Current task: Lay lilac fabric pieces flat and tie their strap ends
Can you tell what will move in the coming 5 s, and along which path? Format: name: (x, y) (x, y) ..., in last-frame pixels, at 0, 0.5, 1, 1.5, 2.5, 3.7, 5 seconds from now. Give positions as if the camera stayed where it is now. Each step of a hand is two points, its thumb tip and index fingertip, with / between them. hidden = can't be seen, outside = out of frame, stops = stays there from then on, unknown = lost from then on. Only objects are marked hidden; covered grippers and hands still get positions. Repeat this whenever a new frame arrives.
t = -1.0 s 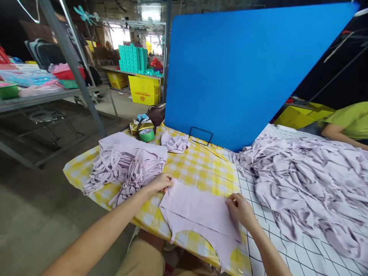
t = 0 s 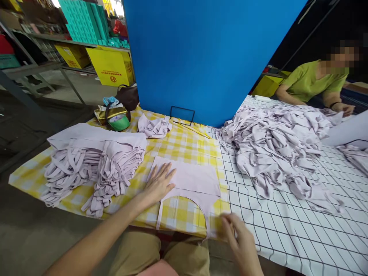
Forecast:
lilac strappy top: (187, 181) (182, 179) (181, 180) (181, 180) (183, 182) (181, 176) (181, 178)
left hand: (173, 183)/(176, 170) (202, 203)/(207, 187) (202, 203)/(207, 187) (207, 206)/(212, 189) (226, 213)/(221, 226) (200, 185)/(198, 187) (196, 187)/(198, 189)
right hand: (220, 220)/(217, 219) (206, 256)/(203, 264) unknown

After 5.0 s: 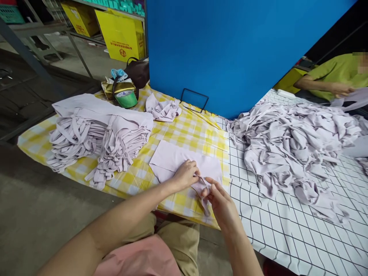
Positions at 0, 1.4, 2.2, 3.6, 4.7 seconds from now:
left hand: (198, 176)/(199, 178) (168, 170)/(173, 158) (159, 176)/(169, 169) (164, 206)/(167, 199) (189, 202)/(185, 218)
right hand: (213, 184)/(206, 179) (166, 248)/(166, 269) (180, 233)/(169, 238) (191, 270)/(190, 274) (187, 198)/(181, 192)

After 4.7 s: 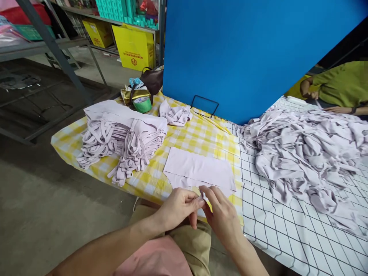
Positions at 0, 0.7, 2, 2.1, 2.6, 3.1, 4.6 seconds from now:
lilac strappy top: (199, 172) (201, 170) (200, 168) (200, 167) (201, 170) (197, 170) (193, 189)
left hand: (208, 199)/(204, 216) (187, 174)/(188, 175) (188, 170)/(188, 173) (188, 173)/(188, 174) (181, 168)/(182, 168) (174, 164)/(179, 152) (150, 185)/(160, 187)
right hand: (205, 197)/(198, 191) (202, 182)/(197, 181) (192, 169)/(189, 169) (192, 170)/(189, 170) (191, 216)/(191, 198) (222, 173)/(222, 164) (231, 214)/(221, 211)

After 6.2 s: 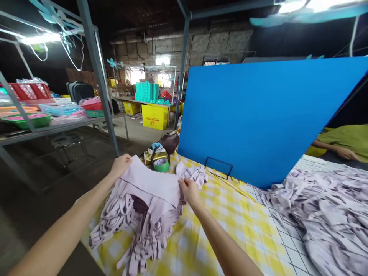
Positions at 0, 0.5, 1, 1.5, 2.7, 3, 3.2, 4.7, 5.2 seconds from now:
lilac strappy top: hidden hidden (339, 256) outside outside outside outside outside outside
right hand: (181, 179)/(185, 187) (211, 206)/(210, 200) (327, 271)/outside (286, 262)/(278, 268) outside outside outside unknown

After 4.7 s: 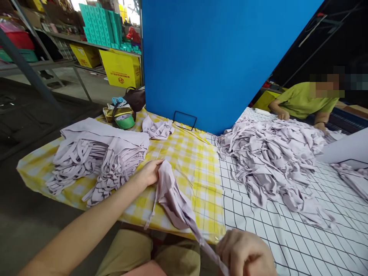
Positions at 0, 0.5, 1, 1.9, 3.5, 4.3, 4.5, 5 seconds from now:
lilac strappy top: (175, 199) (176, 208) (168, 228) (138, 235) outside (189, 214) (195, 208) (179, 187)
left hand: (168, 161)/(168, 162) (187, 179)/(187, 182) (143, 201)/(130, 206) (134, 235)/(120, 240) (59, 260)/(60, 259) unknown
right hand: (244, 274)/outside (185, 192)/(180, 190) (208, 253)/(205, 254) (165, 239)/(154, 232) unknown

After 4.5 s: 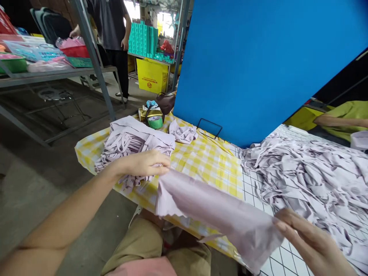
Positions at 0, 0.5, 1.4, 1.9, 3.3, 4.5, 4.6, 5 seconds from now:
lilac strappy top: (219, 213) (200, 190) (202, 190) (206, 194) (199, 194) (206, 199) (210, 201) (225, 181)
right hand: (268, 220)/(272, 231) (222, 215)/(221, 207) (229, 204)/(230, 201) (238, 207)/(234, 201) (234, 170)/(236, 174) (223, 212)/(227, 209) (215, 207)/(220, 205) (217, 209)/(211, 202)

